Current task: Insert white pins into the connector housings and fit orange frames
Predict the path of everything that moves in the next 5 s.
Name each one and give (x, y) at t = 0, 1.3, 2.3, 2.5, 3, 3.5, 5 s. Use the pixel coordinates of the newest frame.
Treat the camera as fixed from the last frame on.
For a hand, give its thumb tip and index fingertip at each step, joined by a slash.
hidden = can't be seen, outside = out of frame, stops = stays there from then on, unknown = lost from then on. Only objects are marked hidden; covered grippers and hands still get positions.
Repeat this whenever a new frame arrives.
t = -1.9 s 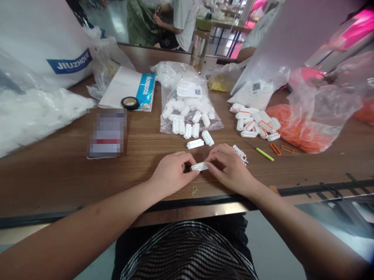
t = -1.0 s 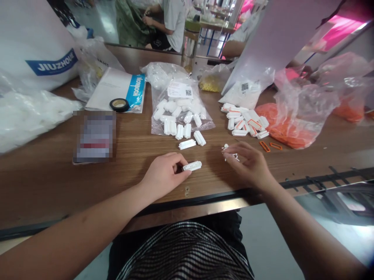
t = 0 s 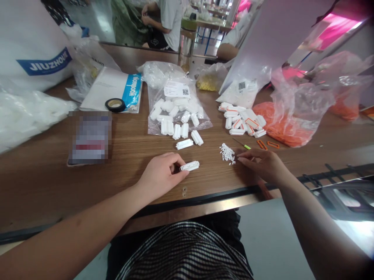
right hand: (241, 158)/(240, 160) (197, 163)/(198, 167) (214, 161)/(211, 161) (237, 159)/(236, 161) (236, 162)/(235, 164) (232, 161)/(235, 164) (233, 158)/(234, 162)

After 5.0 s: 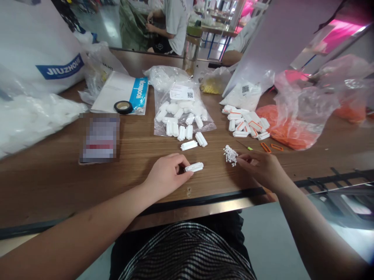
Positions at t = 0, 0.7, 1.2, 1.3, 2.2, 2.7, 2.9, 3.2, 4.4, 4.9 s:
right hand: (237, 159)/(237, 164) (235, 164)/(235, 166) (233, 163)/(236, 166) (226, 161)/(229, 164) (202, 166)/(201, 168) (232, 159)/(231, 162) (239, 162)/(238, 165) (236, 162)/(235, 163) (203, 164)/(204, 168) (203, 164)/(202, 167)

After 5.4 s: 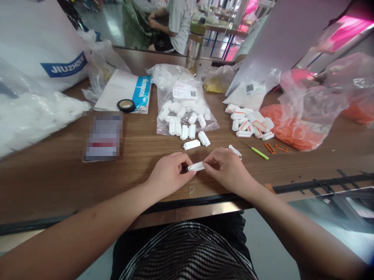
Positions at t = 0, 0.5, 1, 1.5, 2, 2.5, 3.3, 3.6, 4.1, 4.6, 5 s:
right hand: (205, 163)/(206, 168) (206, 160)/(210, 169) (208, 160)/(209, 164) (215, 161)/(216, 164) (217, 161)/(217, 164) (205, 163)/(205, 168) (207, 168)/(205, 172) (204, 166)/(205, 172) (243, 159)/(241, 161) (244, 155)/(250, 164) (245, 157)/(245, 159)

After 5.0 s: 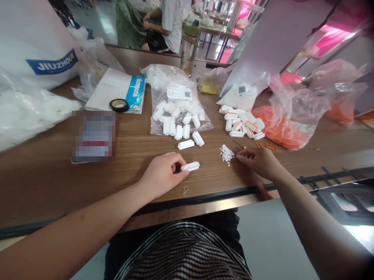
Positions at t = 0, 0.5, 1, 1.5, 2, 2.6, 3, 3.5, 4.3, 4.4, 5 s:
right hand: (238, 156)/(237, 158) (240, 157)/(238, 158) (211, 161)/(211, 165) (198, 163)/(202, 169) (200, 167)/(200, 172) (235, 151)/(233, 153) (235, 155)/(234, 156) (241, 156)/(239, 157) (205, 166)/(207, 169) (199, 167)/(201, 170) (199, 167)/(199, 171)

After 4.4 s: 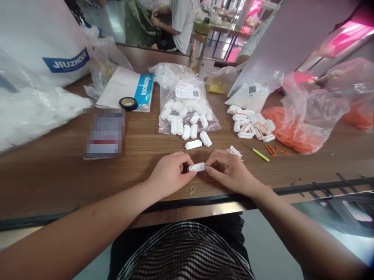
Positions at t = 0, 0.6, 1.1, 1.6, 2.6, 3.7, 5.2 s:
green-handled pick tool: (259, 154) (259, 154) (259, 154) (260, 155) (237, 147) (224, 151) (227, 154)
right hand: (207, 168)/(209, 171) (207, 168)/(207, 172) (205, 172)/(204, 175) (258, 154)/(258, 154) (215, 142)/(214, 155) (203, 144)/(206, 162) (208, 144)/(206, 165)

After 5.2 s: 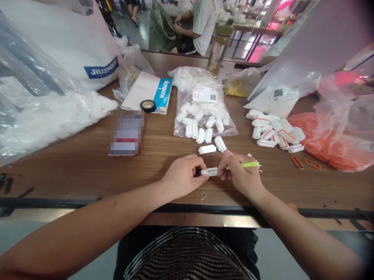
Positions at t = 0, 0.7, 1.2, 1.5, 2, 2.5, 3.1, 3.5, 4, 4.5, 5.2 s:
green-handled pick tool: (245, 165) (237, 174) (246, 169) (245, 168) (236, 182) (247, 169) (247, 167) (245, 166) (251, 165) (248, 167) (239, 171)
right hand: (225, 151)/(220, 172) (216, 161)/(218, 179) (225, 156)/(221, 175) (224, 155)/(221, 175) (215, 168)/(220, 184) (225, 156)/(223, 175) (227, 153)/(223, 174) (224, 153)/(221, 173) (228, 153)/(224, 173) (226, 153)/(222, 173) (219, 157)/(220, 175)

